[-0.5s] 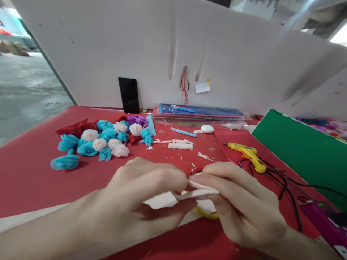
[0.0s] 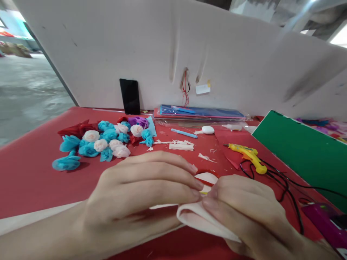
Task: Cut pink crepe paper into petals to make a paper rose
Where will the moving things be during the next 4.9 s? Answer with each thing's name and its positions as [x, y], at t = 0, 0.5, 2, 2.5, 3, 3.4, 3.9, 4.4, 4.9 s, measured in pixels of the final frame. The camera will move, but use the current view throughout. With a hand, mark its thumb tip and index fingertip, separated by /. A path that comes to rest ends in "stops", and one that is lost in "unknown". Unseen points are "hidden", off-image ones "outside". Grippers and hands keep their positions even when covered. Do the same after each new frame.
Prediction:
folded pink crepe paper: [205, 220] [201, 208] [188, 164] [182, 172] [177, 178] [174, 180] [171, 185] [172, 179] [176, 183]
left hand: [191, 214]/[198, 201] [195, 200]/[200, 205] [172, 160]/[184, 151] [169, 170]/[173, 180] [173, 176]/[178, 187] [192, 189]/[193, 206] [191, 203]/[192, 221] [189, 181]/[195, 205] [183, 161]/[182, 208]
right hand: [204, 219]/[193, 226] [216, 199]/[202, 196] [192, 160]/[201, 172] [184, 163]/[193, 181] [191, 165]/[187, 182] [190, 177]/[185, 179] [189, 181]/[181, 185] [193, 172]/[186, 174] [185, 183]/[181, 178]

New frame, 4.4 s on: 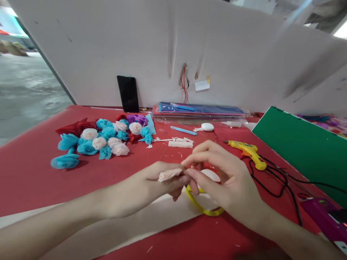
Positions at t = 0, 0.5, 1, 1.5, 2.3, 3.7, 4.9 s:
folded pink crepe paper: [170, 175] [174, 179] [178, 181] [180, 169] [182, 172] [186, 183] [186, 172]
left hand: [188, 177]/[193, 201] [181, 157]/[181, 204] [184, 149]/[184, 189] [179, 156]/[181, 167] [188, 178]/[189, 170] [183, 170]/[180, 200] [187, 180]/[188, 189]
right hand: [191, 168]/[184, 170] [183, 179]/[179, 174] [195, 175]/[188, 186] [186, 164]/[185, 174] [188, 175]/[191, 184] [183, 177]/[187, 189] [189, 185]/[206, 191]

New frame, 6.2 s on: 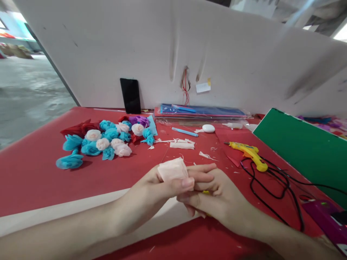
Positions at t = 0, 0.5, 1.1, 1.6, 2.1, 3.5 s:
folded pink crepe paper: [173, 171] [176, 187] [176, 173] [178, 175] [179, 162] [171, 150]
scissors with yellow and red handles: [205, 193] [205, 193] [205, 193] [205, 193] [205, 193] [194, 189]
left hand: [196, 178]/[215, 177] [184, 161]/[201, 174] [188, 171]/[216, 172] [168, 139]/[195, 132] [181, 163]/[185, 182] [176, 149]/[169, 179]
right hand: [178, 195]/[193, 215] [173, 202]/[186, 217] [175, 198]/[186, 212] [176, 189]/[188, 213] [185, 184]/[185, 176] [213, 205]/[199, 192]

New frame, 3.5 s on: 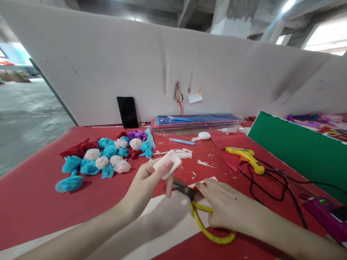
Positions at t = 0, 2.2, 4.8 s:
folded pink crepe paper: [168, 163] [172, 146] [178, 149]
scissors with yellow and red handles: [194, 199] hidden [196, 181]
left hand: [172, 161]/[167, 191] [177, 138]/[169, 164] [179, 148]/[173, 165]

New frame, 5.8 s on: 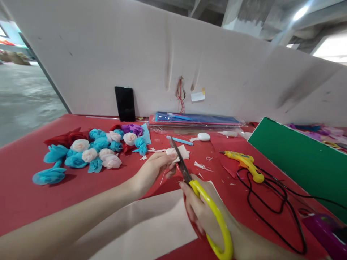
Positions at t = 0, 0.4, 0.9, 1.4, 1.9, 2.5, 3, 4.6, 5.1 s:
folded pink crepe paper: [174, 155] [174, 159] [161, 148] [164, 149] [166, 151] [167, 150] [165, 149] [165, 156] [170, 155]
scissors with yellow and red handles: [190, 183] [200, 167] [208, 178] [215, 187] [214, 190] [214, 193] [211, 193] hidden [201, 189]
left hand: [177, 154]/[168, 171] [182, 159]/[174, 184] [174, 151]/[173, 173] [178, 150]/[197, 179] [179, 151]/[181, 196] [180, 153]/[172, 210] [178, 153]/[164, 195] [170, 166]/[143, 180] [177, 161]/[157, 178]
right hand: [180, 182]/[188, 205] [186, 176]/[184, 191] [197, 184]/[193, 181] [204, 194]/[194, 188] [203, 197]/[199, 199] [206, 200]/[199, 201] [190, 195]/[200, 203] unknown

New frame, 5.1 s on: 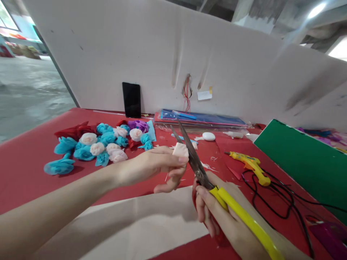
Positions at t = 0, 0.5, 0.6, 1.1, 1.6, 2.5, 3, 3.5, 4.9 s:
folded pink crepe paper: [181, 152] [183, 172] [185, 173] [184, 172] [193, 169] [193, 164] [192, 167] [180, 145] [175, 141]
scissors with yellow and red handles: [209, 188] [227, 169] [218, 167] [203, 163] [213, 156] [218, 162] [215, 165] [215, 160] [204, 183]
left hand: [187, 159]/[168, 175] [191, 182]/[169, 198] [189, 182]/[169, 201] [191, 184]/[167, 195] [190, 165]/[192, 185] [196, 167]/[186, 180] [199, 171]/[182, 195] [188, 146]/[185, 169] [181, 141]/[182, 170]
right hand: [193, 187]/[198, 207] [212, 168]/[222, 196] [203, 172]/[214, 198] [189, 171]/[205, 190] [191, 167]/[196, 170] [197, 164]/[214, 190] [195, 166]/[195, 167] [194, 169]/[190, 171] [192, 184]/[191, 194]

